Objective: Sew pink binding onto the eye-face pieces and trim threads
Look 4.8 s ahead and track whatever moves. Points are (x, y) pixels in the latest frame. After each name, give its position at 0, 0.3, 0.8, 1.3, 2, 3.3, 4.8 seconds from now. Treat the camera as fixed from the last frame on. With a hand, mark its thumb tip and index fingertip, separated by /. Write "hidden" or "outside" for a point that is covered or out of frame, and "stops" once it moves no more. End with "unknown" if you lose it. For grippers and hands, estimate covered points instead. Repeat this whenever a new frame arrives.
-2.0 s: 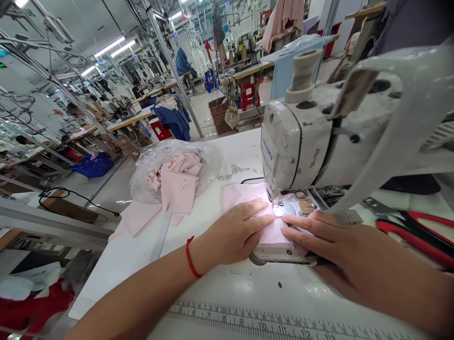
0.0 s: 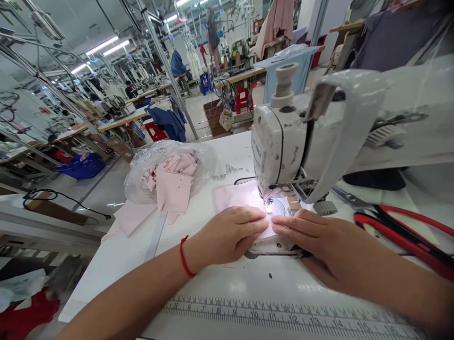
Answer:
black thread snips: (302, 253) (302, 251) (303, 249) (300, 253) (306, 246) (312, 257) (308, 255)
left hand: (259, 233)/(274, 228) (258, 232)/(275, 225) (262, 235)/(274, 227) (260, 237)/(271, 229) (262, 242)/(272, 227) (260, 241)/(273, 226) (260, 238)/(273, 223)
right hand: (307, 244)/(273, 230) (308, 244)/(273, 228) (302, 241)/(272, 225) (301, 247)/(273, 233) (303, 235)/(284, 226) (295, 239)/(275, 233) (291, 237)/(273, 232)

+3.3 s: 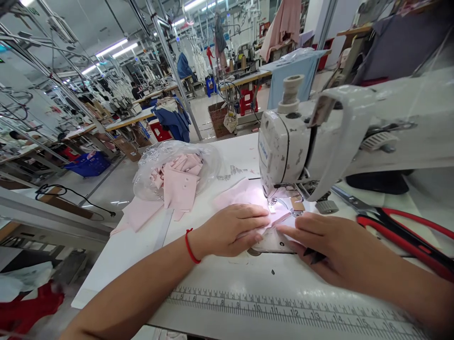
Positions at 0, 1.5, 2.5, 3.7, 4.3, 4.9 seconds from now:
pink eye-face fabric piece: (254, 206) (252, 210) (252, 212) (252, 213) (252, 214) (256, 216)
black thread snips: (314, 255) (309, 253) (307, 246) (309, 251) (309, 246) (313, 251)
left hand: (263, 238)/(276, 225) (264, 236)/(276, 222) (268, 244)/(276, 225) (264, 243)/(275, 227) (267, 246)/(277, 223) (270, 253)/(279, 226)
right hand: (297, 237)/(278, 231) (294, 235)/(276, 231) (288, 233)/(273, 220) (292, 236)/(275, 229) (289, 234)/(274, 221) (295, 236)/(278, 230)

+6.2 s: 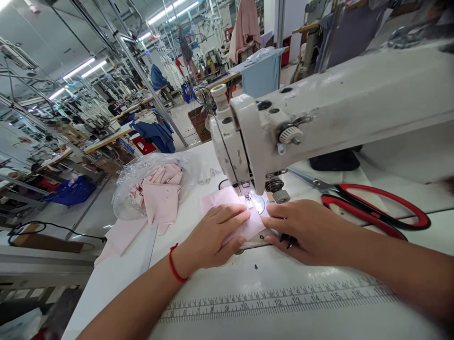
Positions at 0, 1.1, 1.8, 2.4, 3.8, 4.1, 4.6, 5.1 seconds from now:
pink eye-face fabric piece: (238, 211) (237, 212) (240, 223) (241, 218) (244, 222) stops
black thread snips: (288, 241) (284, 231) (284, 235) (303, 244) (283, 234) (282, 234) (283, 238) (295, 238)
left hand: (245, 240)/(255, 215) (244, 242)/(250, 216) (248, 247)/(255, 221) (259, 271)/(255, 246) (241, 235)/(252, 218) (243, 239)/(251, 216) (246, 245)/(253, 221) (243, 240)/(252, 218)
right hand: (270, 232)/(276, 235) (265, 224)/(257, 213) (265, 231)/(256, 219) (278, 234)/(269, 239) (262, 228)/(252, 215) (262, 228)/(252, 216) (262, 234)/(250, 219) (276, 230)/(256, 225)

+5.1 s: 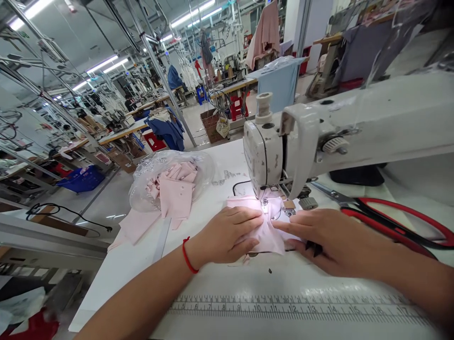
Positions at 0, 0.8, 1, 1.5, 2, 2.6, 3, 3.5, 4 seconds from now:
black thread snips: (314, 247) (307, 240) (308, 243) (314, 245) (305, 243) (304, 238) stops
left hand: (259, 243)/(268, 222) (258, 234)/(269, 226) (257, 235)/(270, 222) (249, 233)/(270, 229) (252, 237)/(273, 232) (253, 232)/(267, 222) (255, 236)/(268, 231) (254, 233)/(267, 228) (254, 233)/(267, 227)
right hand: (294, 237)/(272, 230) (289, 227)/(282, 228) (288, 229)/(291, 236) (294, 227)/(275, 215) (284, 234)/(270, 223) (284, 230)/(269, 218) (286, 232)/(272, 220) (283, 229)/(269, 215) (283, 230)/(271, 216)

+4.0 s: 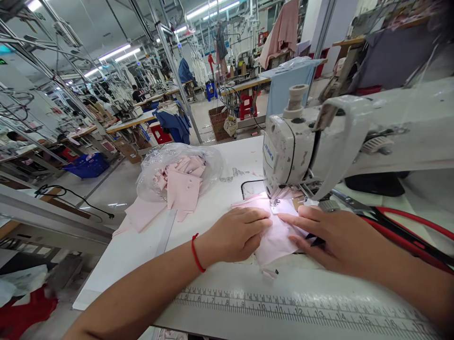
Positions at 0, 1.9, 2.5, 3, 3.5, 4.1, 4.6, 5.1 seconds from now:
pink eye-face fabric piece: (272, 228) (267, 228) (267, 216) (269, 214) (267, 214) (269, 216) (272, 216) (266, 211)
black thread snips: (316, 241) hidden (330, 247) (316, 245) (309, 246) (317, 247) (326, 248) (315, 246)
left hand: (263, 232)/(275, 228) (261, 229)/(271, 229) (274, 255)/(273, 233) (266, 225)/(268, 232) (261, 216)/(267, 217) (255, 220)/(273, 214) (263, 233)/(279, 224) (277, 252)/(280, 229)

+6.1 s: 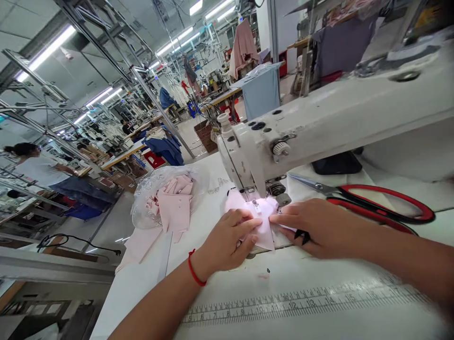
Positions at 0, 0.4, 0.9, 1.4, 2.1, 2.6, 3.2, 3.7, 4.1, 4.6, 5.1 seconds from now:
black thread snips: (302, 236) (296, 237) (295, 234) (294, 239) (293, 234) (291, 238) (293, 236) (293, 238) (293, 237) (293, 234) (301, 235)
left hand: (256, 236)/(266, 223) (255, 241)/(261, 221) (256, 244)/(263, 222) (256, 244)/(262, 222) (254, 241)/(261, 220) (256, 245)/(261, 223) (257, 245)/(261, 222) (258, 248)/(264, 226) (251, 238)/(259, 225) (255, 242)/(264, 225) (266, 255)/(257, 245)
right hand: (285, 227)/(275, 228) (278, 228)/(261, 224) (280, 226)/(264, 220) (276, 233)/(258, 225) (275, 228)/(263, 222) (271, 236)/(259, 224) (274, 235)/(262, 223) (274, 235)/(260, 223) (273, 235)/(259, 222) (275, 232)/(264, 223) (281, 233)/(262, 224)

